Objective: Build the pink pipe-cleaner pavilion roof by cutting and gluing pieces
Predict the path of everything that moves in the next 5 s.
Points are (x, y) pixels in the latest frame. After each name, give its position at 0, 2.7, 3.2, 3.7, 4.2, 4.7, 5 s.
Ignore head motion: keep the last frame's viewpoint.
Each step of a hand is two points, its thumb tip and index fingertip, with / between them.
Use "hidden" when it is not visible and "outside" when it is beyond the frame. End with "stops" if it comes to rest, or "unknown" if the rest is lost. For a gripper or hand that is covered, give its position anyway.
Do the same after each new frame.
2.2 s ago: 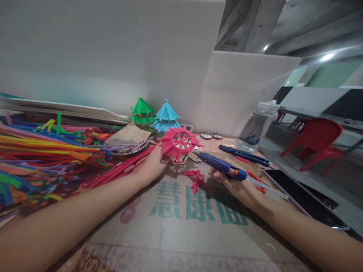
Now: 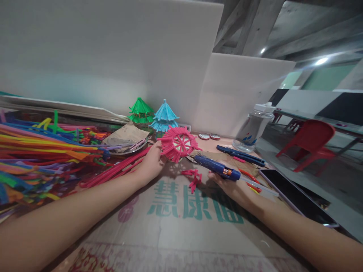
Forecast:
blue hot glue gun: (214, 166) (216, 168) (215, 166) (216, 167) (214, 167) (229, 143) (209, 135)
left hand: (169, 155)/(173, 148) (171, 157)/(176, 147) (171, 156)/(175, 150) (169, 156)/(174, 150) (170, 156)/(174, 148) (172, 155)/(170, 155) (173, 156)/(176, 152)
right hand: (207, 173)/(215, 177) (208, 173)/(214, 167) (208, 172)/(213, 166) (207, 172)/(214, 168) (206, 173)/(212, 169) (223, 147)/(218, 156) (204, 138)/(206, 140)

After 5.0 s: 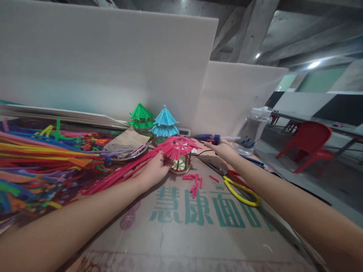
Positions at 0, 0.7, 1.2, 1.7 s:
blue hot glue gun: (208, 139) (200, 141) (218, 137) (217, 170)
right hand: (204, 142)/(206, 144) (196, 150)/(199, 146) (211, 144)/(207, 143) (207, 176)/(211, 175)

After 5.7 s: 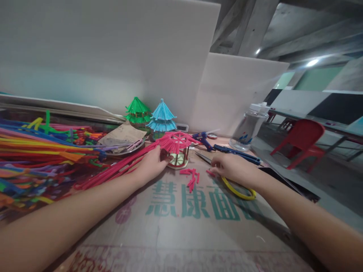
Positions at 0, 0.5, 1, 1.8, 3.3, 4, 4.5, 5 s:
short pink pipe-cleaner piece: (210, 172) (207, 151) (196, 158) (192, 157) (192, 159) (193, 159) (192, 157) hidden
right hand: (211, 169)/(213, 171) (206, 154)/(204, 156) (198, 163)/(199, 164) (196, 166)/(195, 162) (192, 163)/(192, 174) (197, 158)/(193, 173) (193, 161)/(194, 174) (203, 156)/(204, 166)

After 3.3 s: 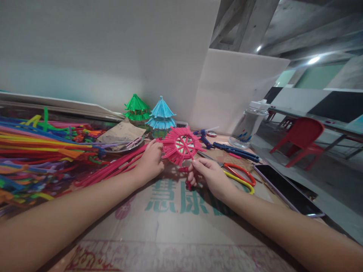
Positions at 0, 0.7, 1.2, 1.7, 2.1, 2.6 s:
left hand: (163, 159)/(168, 153) (164, 158)/(168, 153) (167, 157)/(171, 151) (170, 154)/(168, 152) stops
right hand: (191, 160)/(190, 171) (195, 155)/(192, 170) (192, 158)/(193, 171) (201, 153)/(203, 163) (206, 145)/(206, 141) (216, 143)/(213, 140)

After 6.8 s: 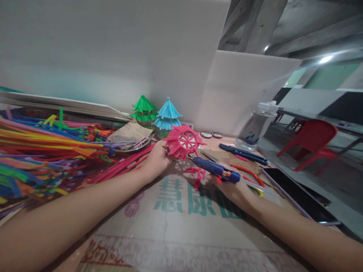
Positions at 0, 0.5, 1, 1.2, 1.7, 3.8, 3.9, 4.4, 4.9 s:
blue hot glue gun: (215, 169) (214, 170) (214, 170) (214, 170) (213, 170) (218, 167) (218, 167) (228, 164) (219, 131)
right hand: (210, 175)/(211, 177) (208, 177)/(212, 178) (206, 177)/(209, 176) (206, 176)/(207, 167) (206, 178)/(207, 167) (207, 174)/(209, 166) (207, 174)/(209, 166) (217, 167)/(220, 159) (209, 137)/(212, 138)

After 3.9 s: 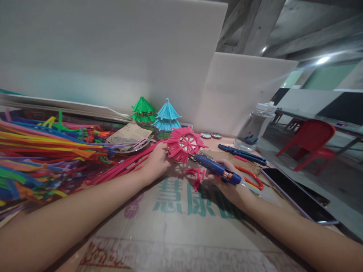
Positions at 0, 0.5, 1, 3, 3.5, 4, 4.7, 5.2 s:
blue hot glue gun: (216, 168) (226, 164) (218, 132) (208, 138) stops
short pink pipe-cleaner piece: (241, 159) (241, 159) hidden (239, 153) (224, 147) (208, 157) (199, 161) (198, 161)
right hand: (206, 175)/(208, 166) (215, 168)/(219, 159) (208, 138)/(211, 138) (238, 157)/(239, 157) (222, 150)/(223, 154) (208, 161)/(210, 175) (201, 166)/(205, 181) (198, 166)/(203, 181)

